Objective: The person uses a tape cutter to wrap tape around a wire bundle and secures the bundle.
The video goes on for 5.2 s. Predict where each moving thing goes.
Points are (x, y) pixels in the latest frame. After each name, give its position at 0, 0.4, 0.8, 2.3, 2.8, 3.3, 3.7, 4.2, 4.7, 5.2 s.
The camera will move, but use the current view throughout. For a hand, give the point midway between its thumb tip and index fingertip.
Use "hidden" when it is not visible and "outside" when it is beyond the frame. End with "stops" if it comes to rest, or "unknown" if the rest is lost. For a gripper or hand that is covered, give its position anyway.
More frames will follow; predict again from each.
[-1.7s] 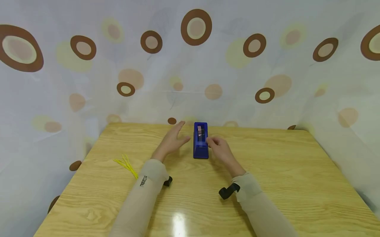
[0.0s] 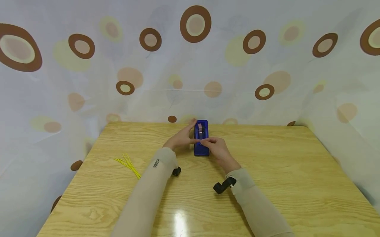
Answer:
clear tape strip: (201, 136) (201, 136) (201, 136) (202, 145) (202, 149) (202, 153) (202, 155) stops
right hand: (204, 140) (205, 139) (206, 137) (208, 153) (207, 159) (207, 166) (207, 170) stops

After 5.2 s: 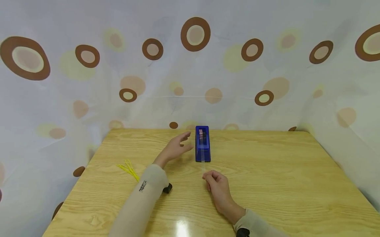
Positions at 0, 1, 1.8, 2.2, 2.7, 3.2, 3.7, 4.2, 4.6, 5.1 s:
left hand: (196, 137) (185, 141) (172, 143) (165, 144) (157, 146) (152, 153) (145, 163) (143, 168) (143, 170) (143, 171)

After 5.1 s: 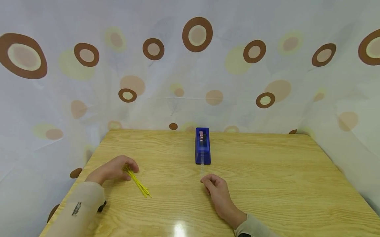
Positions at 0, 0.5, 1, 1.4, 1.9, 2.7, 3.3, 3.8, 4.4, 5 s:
yellow wire bundle: (134, 178) (136, 178) (137, 175) (137, 173) (138, 172) (136, 164) (137, 163) (142, 166) (150, 165) (152, 166)
left hand: (141, 173) (140, 173) (141, 173) (141, 172) (142, 172) (141, 164) (141, 162) (146, 165) (154, 164) (156, 165)

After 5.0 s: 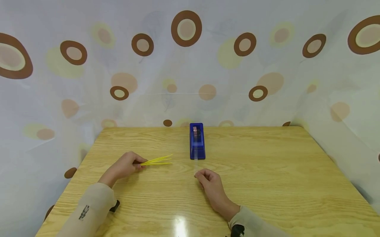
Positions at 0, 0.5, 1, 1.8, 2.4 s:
yellow wire bundle: (145, 163) (147, 163) (151, 162) (159, 164) (169, 164)
left hand: (151, 163) (152, 162) (156, 161) (164, 162) (172, 163)

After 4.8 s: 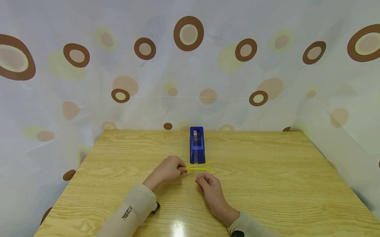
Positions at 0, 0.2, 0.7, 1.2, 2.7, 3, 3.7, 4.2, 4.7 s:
yellow wire bundle: (189, 169) (190, 169) (192, 172) (194, 174) (198, 175) stops
left hand: (189, 169) (191, 169) (192, 171) (193, 173) (196, 177) stops

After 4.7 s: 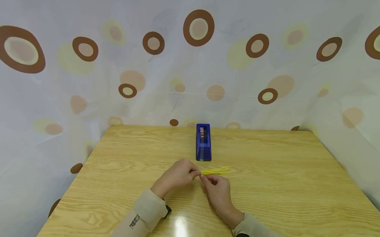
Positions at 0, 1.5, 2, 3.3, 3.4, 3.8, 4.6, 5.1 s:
right hand: (204, 174) (209, 170) (213, 159) (208, 160) (208, 163) (206, 169) (204, 173) (203, 172)

